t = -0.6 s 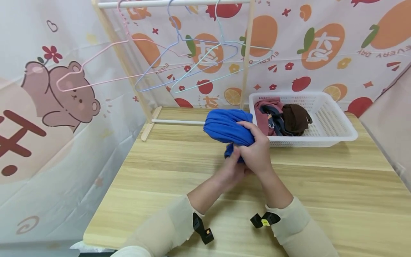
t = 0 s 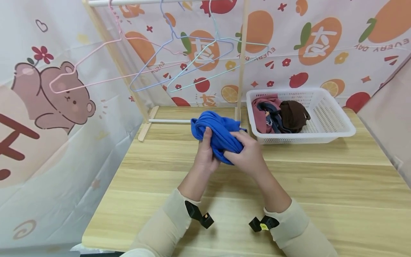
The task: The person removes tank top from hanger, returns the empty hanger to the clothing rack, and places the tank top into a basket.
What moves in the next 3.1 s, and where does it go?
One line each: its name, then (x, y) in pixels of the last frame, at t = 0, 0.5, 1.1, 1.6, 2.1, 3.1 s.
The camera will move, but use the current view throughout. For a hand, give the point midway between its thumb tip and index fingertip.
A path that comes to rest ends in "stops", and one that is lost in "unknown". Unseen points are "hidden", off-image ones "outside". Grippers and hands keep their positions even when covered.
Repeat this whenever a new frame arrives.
blue tank top: (217, 136) (209, 138) (213, 143) (227, 136) (269, 114) hidden
left hand: (203, 124) (202, 131) (208, 129) (223, 131) (267, 117) unknown
right hand: (214, 144) (211, 148) (202, 146) (214, 140) (258, 118) unknown

